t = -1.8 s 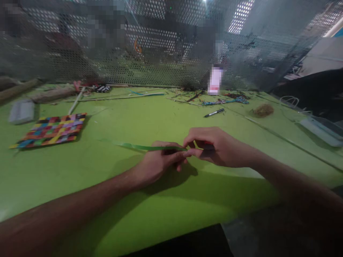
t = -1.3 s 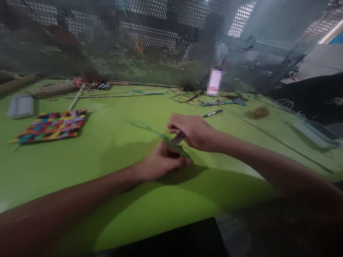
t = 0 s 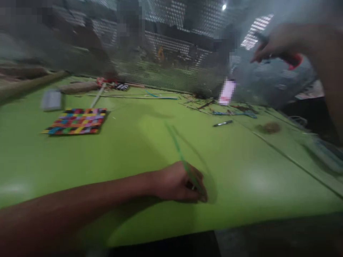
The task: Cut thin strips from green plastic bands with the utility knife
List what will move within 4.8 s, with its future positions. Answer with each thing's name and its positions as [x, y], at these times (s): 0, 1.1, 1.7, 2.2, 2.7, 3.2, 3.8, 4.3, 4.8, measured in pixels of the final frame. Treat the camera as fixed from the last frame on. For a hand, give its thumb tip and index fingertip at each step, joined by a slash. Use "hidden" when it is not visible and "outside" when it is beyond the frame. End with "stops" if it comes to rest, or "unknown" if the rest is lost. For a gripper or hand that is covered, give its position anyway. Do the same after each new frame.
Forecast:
green plastic band: [184, 161] [176, 155] [168, 146] [165, 147] [165, 147] [165, 148] [163, 152] stops
orange and black utility knife: [279, 51] [313, 113] [201, 158] [201, 165] [199, 164] [198, 164] [197, 165] stops
left hand: [207, 201]/[209, 204] [206, 188]/[203, 189] [199, 159]/[190, 170] [198, 160]/[193, 168] [194, 159]/[191, 168] [196, 159]/[190, 168] [197, 160]/[190, 172] [198, 160]/[194, 171] [197, 161]/[194, 171]
right hand: [250, 55]/[266, 62] [300, 105]/[300, 109] [197, 156]/[200, 162] [198, 161]/[201, 166] [196, 159]/[199, 164] [197, 160]/[198, 165] [196, 160]/[197, 164] stops

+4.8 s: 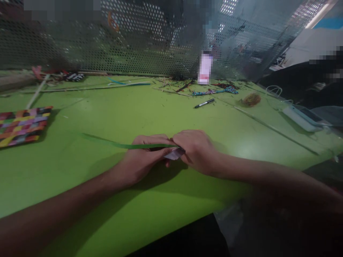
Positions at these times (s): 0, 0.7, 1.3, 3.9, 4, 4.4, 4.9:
green plastic band: [132, 146] [131, 146] [128, 145] [168, 149] [147, 123] [136, 120] [133, 120]
orange and black utility knife: [177, 153] [176, 153] [176, 150] hidden hidden [188, 107] [197, 119]
left hand: [176, 147]/[175, 159] [176, 148]/[172, 162] [175, 147]/[170, 161] [188, 189]/[186, 191] [179, 144]/[180, 148] [169, 131]/[171, 132] [164, 128]/[168, 129]

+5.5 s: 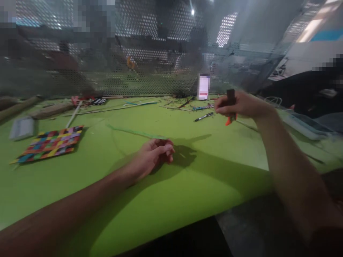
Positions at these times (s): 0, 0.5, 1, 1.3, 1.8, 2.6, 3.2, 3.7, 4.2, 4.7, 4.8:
green plastic band: [140, 133] [142, 135] [146, 133] [151, 135] [147, 147] [141, 151] [140, 152] [138, 152] stops
orange and black utility knife: [231, 107] [255, 104] [204, 124] [187, 138] [182, 156] [179, 160] [178, 162] stops
left hand: [171, 147]/[171, 145] [173, 151]/[173, 146] [164, 138]/[171, 148] [174, 144]/[175, 158] [177, 155]/[178, 163] [175, 158]/[177, 166] [176, 158]/[173, 171] [175, 158]/[174, 168] [176, 158]/[176, 166] [175, 158]/[174, 168] [175, 158]/[173, 169]
right hand: [218, 115]/[219, 116] [290, 73]/[287, 84] [190, 133]/[188, 133] [175, 141]/[174, 142] [176, 152]/[181, 155] [174, 154]/[177, 159] [173, 155]/[175, 159] stops

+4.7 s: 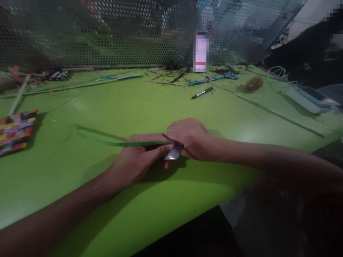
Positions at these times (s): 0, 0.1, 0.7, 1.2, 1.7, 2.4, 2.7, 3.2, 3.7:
green plastic band: [124, 143] [124, 145] [122, 145] [121, 145] [119, 145] [115, 147] [115, 142] [124, 134] [134, 126]
orange and black utility knife: [176, 150] [176, 150] [175, 150] [172, 147] [170, 146] [167, 144] [182, 126] [188, 130] [175, 130]
left hand: [173, 144]/[173, 155] [173, 144]/[172, 157] [172, 145]/[171, 156] [171, 142]/[169, 155] [171, 141]/[168, 158] [169, 140]/[165, 157] [170, 138]/[169, 151] [175, 138]/[171, 152] [178, 143]/[175, 154]
right hand: [169, 143]/[176, 146] [169, 143]/[175, 146] [169, 143]/[174, 147] [170, 141]/[172, 145] [168, 140]/[169, 143] [170, 139]/[167, 141] [177, 127]/[173, 130] [172, 135]/[174, 137] [163, 128]/[170, 129]

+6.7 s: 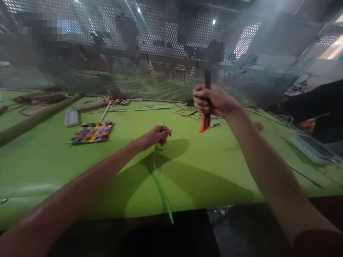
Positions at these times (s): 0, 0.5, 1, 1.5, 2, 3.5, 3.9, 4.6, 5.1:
green plastic band: [158, 178] [144, 189] [142, 173] [146, 183] [139, 178] [133, 175] [135, 176] [128, 176] [132, 173]
orange and black utility knife: [207, 101] [202, 125] [195, 127] [174, 139] [179, 135] hidden [264, 136] [184, 129] [200, 125]
left hand: [173, 131]/[169, 136] [168, 139]/[162, 142] [170, 140]/[163, 146] [173, 144]/[165, 149] [174, 142]/[168, 147] [174, 144]/[169, 150] [172, 145]/[173, 146] [169, 132]/[167, 137] [166, 132]/[163, 136]
right hand: [194, 95]/[199, 96] [192, 129]/[193, 130] [182, 126]/[181, 127] [167, 144]/[172, 146] [172, 136]/[175, 140] unknown

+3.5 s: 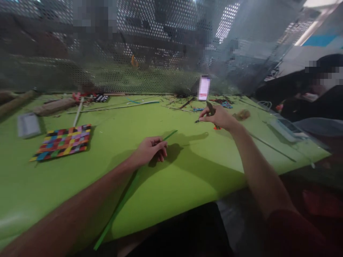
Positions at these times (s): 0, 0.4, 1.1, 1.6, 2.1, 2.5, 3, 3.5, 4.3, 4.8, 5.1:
green plastic band: [130, 183] [133, 183] [126, 186] [130, 181] [132, 180] [130, 180] [130, 180] [130, 180] [131, 179] [140, 181] [140, 183]
orange and black utility knife: hidden [256, 125] [181, 126] [196, 120] [203, 116] [204, 124] [211, 121] [181, 126] [181, 130] [189, 131] [181, 137]
left hand: [171, 143]/[167, 150] [169, 144]/[170, 145] [165, 132]/[163, 136] [161, 131]/[158, 135] [159, 132]/[157, 135] [146, 128]/[145, 131] [130, 124]/[131, 127] [166, 134]/[164, 125] [157, 141]/[159, 144] [166, 149]/[168, 150] [164, 148]/[166, 146]

